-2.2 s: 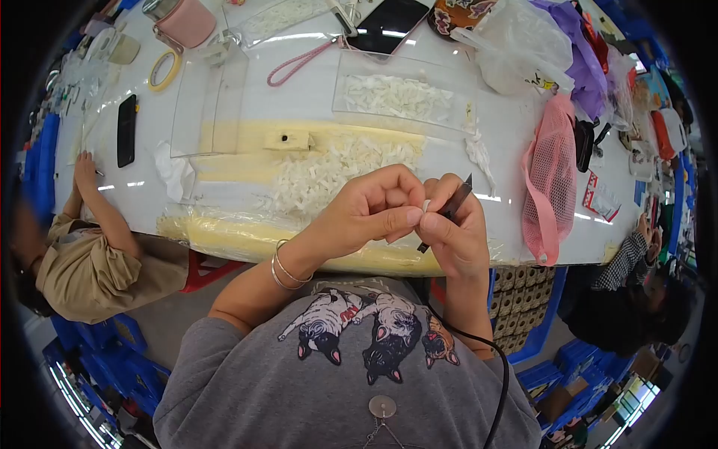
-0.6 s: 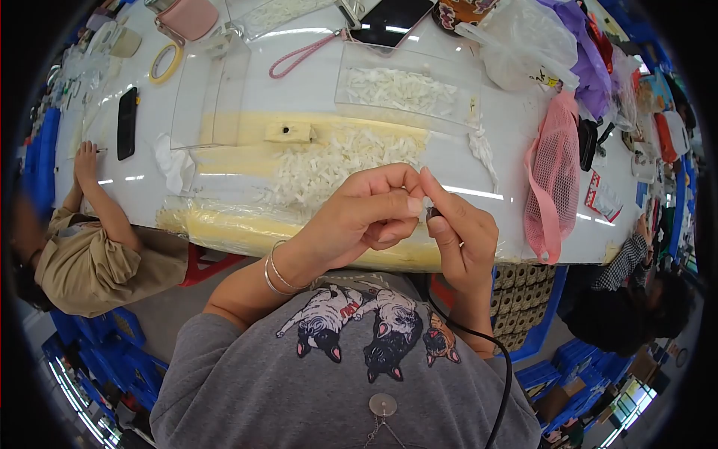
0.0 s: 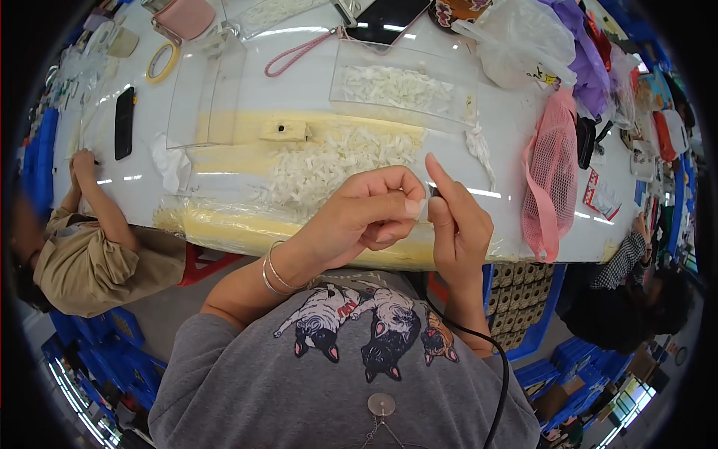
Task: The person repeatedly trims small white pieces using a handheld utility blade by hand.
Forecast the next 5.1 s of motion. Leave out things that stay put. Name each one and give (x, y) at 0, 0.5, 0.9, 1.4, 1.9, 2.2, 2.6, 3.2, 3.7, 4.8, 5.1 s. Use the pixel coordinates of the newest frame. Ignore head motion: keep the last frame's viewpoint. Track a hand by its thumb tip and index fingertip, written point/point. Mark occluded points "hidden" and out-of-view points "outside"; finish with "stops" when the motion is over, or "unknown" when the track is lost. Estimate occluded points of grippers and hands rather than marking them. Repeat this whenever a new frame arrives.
dark metal utility blade: (433, 193) (468, 192) (449, 193) (456, 200) (440, 207) (422, 208) (422, 209) (425, 207) (460, 209) (444, 146) (458, 180)
small white piece: (423, 210) (407, 223) (389, 207) (400, 202) (412, 197) (414, 198) (414, 201) (416, 201) (424, 205) hidden hidden
left hand: (412, 204)/(412, 204) (413, 215)/(405, 217) (393, 207)/(392, 205) (405, 192)/(409, 207) (401, 189)/(407, 200) (401, 191)/(404, 198) (404, 191)/(403, 201) (405, 191)/(404, 201) (415, 204)/(412, 212) (396, 197)/(388, 205) (401, 172)/(408, 189)
right hand: (429, 200)/(434, 162) (444, 184)/(449, 176) (434, 189)/(443, 187) (427, 194)/(433, 193) (422, 207)/(426, 171) (418, 211)/(420, 171) (419, 213)/(418, 172) (421, 211)/(422, 169) (426, 210)/(432, 195) (440, 146)/(436, 128) (432, 159)/(430, 159)

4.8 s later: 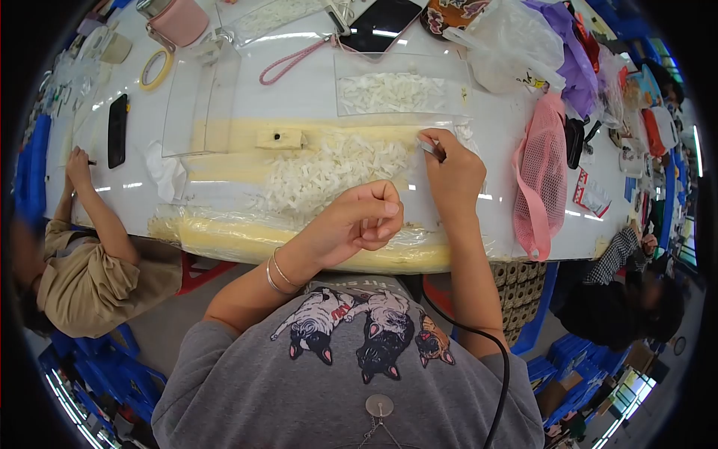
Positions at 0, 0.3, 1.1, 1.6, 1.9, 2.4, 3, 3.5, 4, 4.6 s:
dark metal utility blade: (436, 152) (452, 185) (419, 209) (418, 212) (418, 211) (418, 210) (449, 212) (449, 209) (420, 221) (457, 191)
small white piece: hidden hidden (410, 202) (409, 206) (408, 206) (406, 204) (413, 212) (413, 219) (413, 211) (389, 223)
left hand: (392, 203)/(385, 211) (396, 179)/(403, 194) (400, 192)/(409, 200) (400, 198)/(415, 203) (400, 198)/(414, 201) (400, 198)/(412, 201) (406, 207)/(405, 211) (408, 212)/(407, 218) (404, 203)/(413, 207) (391, 211)/(384, 220)
right hand: (433, 152)/(429, 134) (425, 165)/(424, 165) (416, 213)/(411, 170) (417, 217)/(408, 178) (417, 217)/(409, 179) (417, 217)/(408, 176) (420, 215)/(425, 194) (421, 201)/(423, 197) (415, 223)/(414, 184) (435, 183)/(438, 164)

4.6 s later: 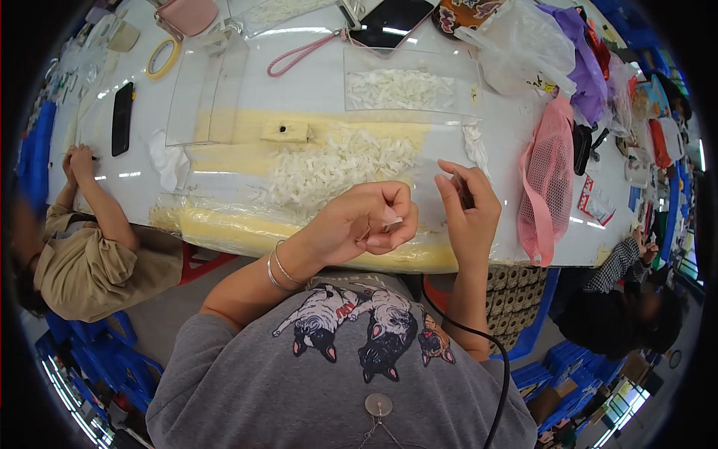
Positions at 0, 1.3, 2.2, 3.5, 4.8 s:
dark metal utility blade: (463, 192) (447, 188) (415, 210) (416, 203) (444, 189)
small white piece: (394, 221) (408, 199) (407, 207) (405, 206) (403, 183)
left hand: (397, 209)/(388, 218) (403, 193)/(399, 212) (397, 202)/(396, 219) (397, 203)/(394, 219) (397, 187)/(393, 193)
right hand: (441, 183)/(445, 163) (425, 194)/(420, 173) (417, 218)/(407, 179) (415, 206)/(412, 172) (405, 190)/(411, 192)

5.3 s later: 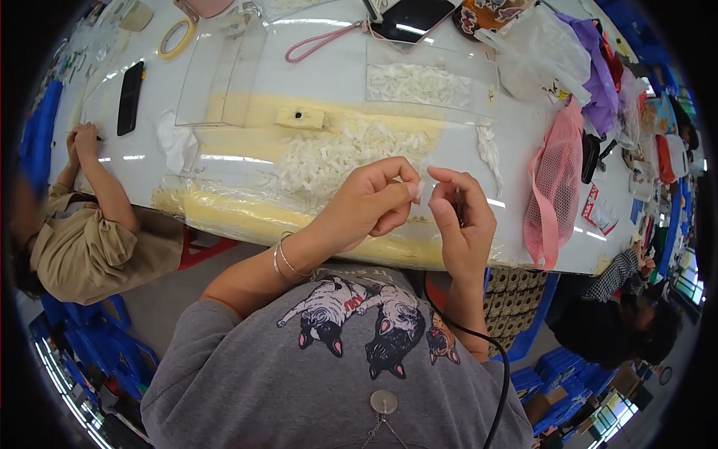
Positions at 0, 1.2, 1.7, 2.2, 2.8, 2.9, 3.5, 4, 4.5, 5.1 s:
dark metal utility blade: (459, 204) (430, 208) (428, 207) (465, 204) (434, 210) (431, 208) (429, 211) (427, 209) (461, 213) (457, 166)
small white piece: (418, 191) (422, 196) (418, 198) (426, 208) (423, 199) (423, 201) (422, 205) (420, 203) (425, 207) hidden
left hand: (415, 186)/(411, 196) (414, 189)/(412, 194) (410, 188)/(409, 198) (421, 203)/(416, 210) (413, 187)/(415, 201) (414, 189)/(417, 201) (414, 191)/(413, 203) (411, 191)/(411, 199) (418, 198)/(416, 209) (409, 196)/(394, 210)
right hand: (430, 197)/(432, 174) (429, 208)/(428, 169) (423, 210)/(424, 171) (433, 194)/(433, 191) (429, 209)/(439, 170) (425, 209)/(436, 169) (425, 213)/(432, 174) (421, 211)/(430, 171) (427, 205)/(433, 198) (436, 165)/(448, 164)

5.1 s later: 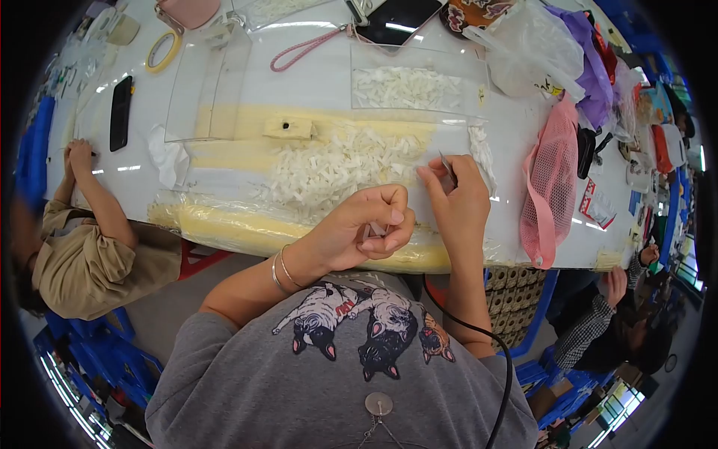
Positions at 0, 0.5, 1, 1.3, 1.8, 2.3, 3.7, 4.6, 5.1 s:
dark metal utility blade: (449, 169) (449, 160) (459, 154) (456, 176) (445, 197) (428, 212) (422, 218) (462, 207) (451, 153)
left hand: (399, 204)/(385, 219) (401, 194)/(392, 210) (402, 187)/(395, 198) (411, 185)/(398, 189) (416, 198)/(402, 206) (411, 193)/(409, 211) (402, 202)/(409, 214) (409, 207)/(406, 219) (390, 208)/(373, 214)
right hand: (427, 169)/(439, 167) (432, 157)/(441, 153) (438, 158)/(446, 159) (431, 174)/(438, 174) (422, 190)/(429, 188) (426, 219)/(428, 175) (422, 222)/(420, 184) (423, 206)/(423, 194) (438, 149)/(439, 133)

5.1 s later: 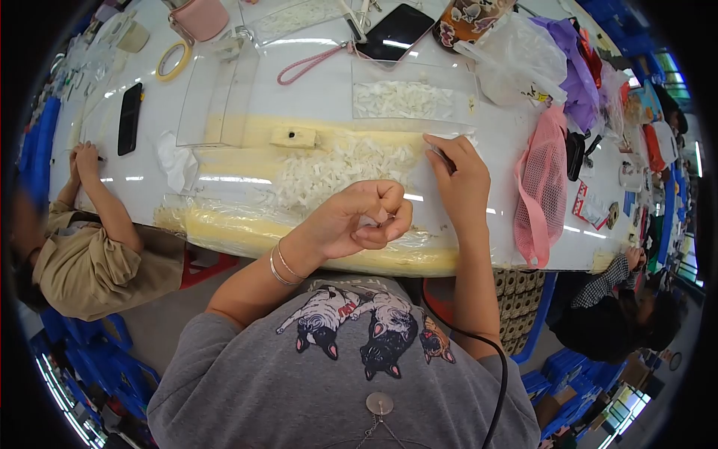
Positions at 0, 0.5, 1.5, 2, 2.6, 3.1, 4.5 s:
dark metal utility blade: (444, 159) (455, 177) (427, 214) (424, 210) (425, 211) (423, 215) (460, 201)
left hand: (388, 207)/(373, 212) (399, 178)/(406, 195) (407, 201)/(411, 208) (407, 199)/(404, 206) (405, 202)/(406, 209) (406, 206)/(408, 211) (417, 212)/(415, 217)
right hand: (433, 156)/(432, 141) (427, 162)/(431, 163) (425, 219)/(423, 178) (426, 215)/(422, 177) (426, 216)/(421, 178) (424, 220)/(419, 181) (436, 196)/(436, 190)

